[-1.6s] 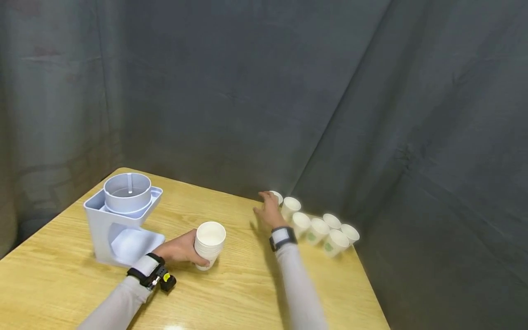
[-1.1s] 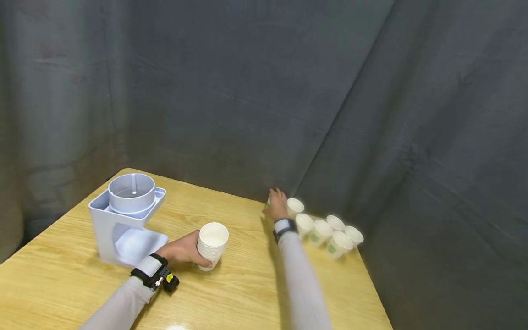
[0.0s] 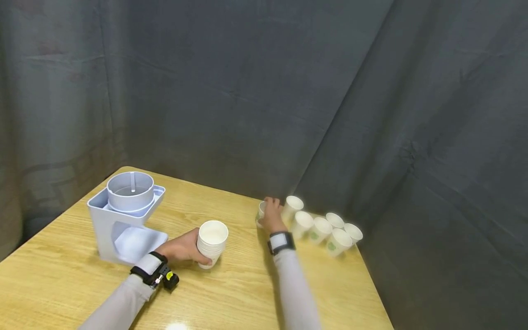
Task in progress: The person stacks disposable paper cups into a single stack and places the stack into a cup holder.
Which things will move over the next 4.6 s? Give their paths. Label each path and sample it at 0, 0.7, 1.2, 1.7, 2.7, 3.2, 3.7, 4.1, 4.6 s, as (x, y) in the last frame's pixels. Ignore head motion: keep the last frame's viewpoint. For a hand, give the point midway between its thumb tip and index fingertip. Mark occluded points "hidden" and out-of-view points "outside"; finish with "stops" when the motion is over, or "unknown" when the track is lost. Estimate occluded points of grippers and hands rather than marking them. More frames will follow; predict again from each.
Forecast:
white paper cup with green logo: (262, 214) (256, 230) (251, 239) (250, 233) (234, 219) (222, 224) (217, 227) (213, 231) (208, 235)
right hand: (264, 213) (256, 228) (250, 237) (249, 228) (238, 211) (220, 219) (215, 220) (210, 224) (204, 229)

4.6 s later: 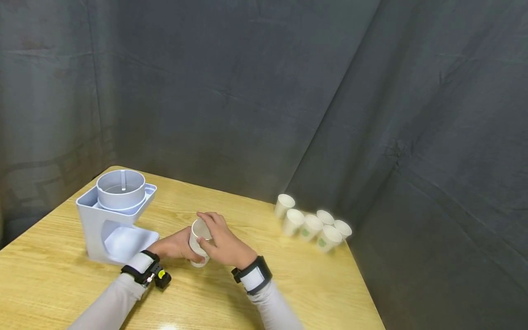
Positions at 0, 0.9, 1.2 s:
right hand: (197, 227) (227, 204) (256, 196)

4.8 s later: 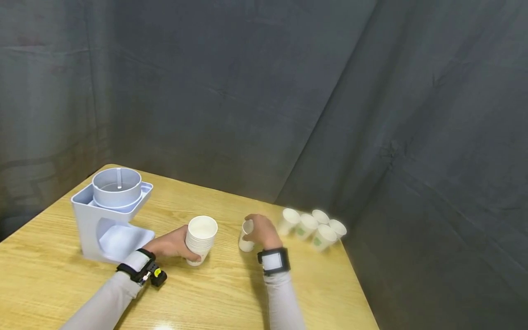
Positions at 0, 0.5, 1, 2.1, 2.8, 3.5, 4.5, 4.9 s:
white paper cup with green logo: (247, 236) (240, 230) (237, 212) (211, 222) (201, 226) (198, 231) hidden hidden
right hand: (247, 232) (240, 225) (239, 208) (209, 218) (196, 220) (190, 226) (266, 201) (284, 214)

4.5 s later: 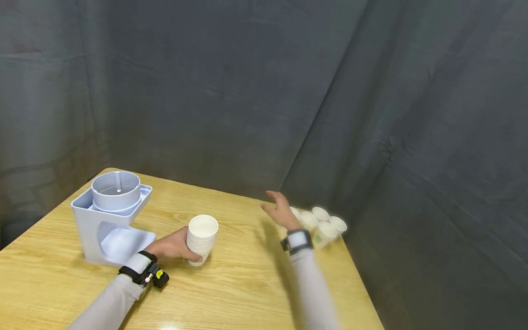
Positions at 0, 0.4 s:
right hand: (266, 200) (284, 213)

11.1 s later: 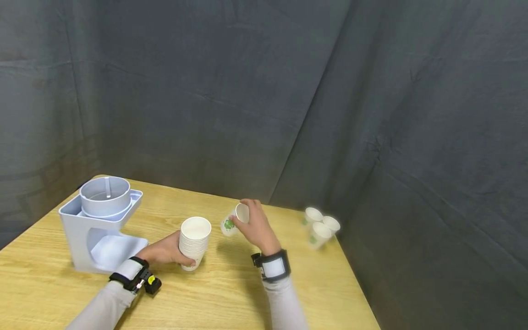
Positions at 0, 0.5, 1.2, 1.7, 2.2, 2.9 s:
white paper cup with green logo: (234, 220) (220, 213) (203, 223) (195, 229) (193, 231) hidden
right hand: (237, 211) (223, 205) (197, 219) (189, 225) (188, 226) (224, 209)

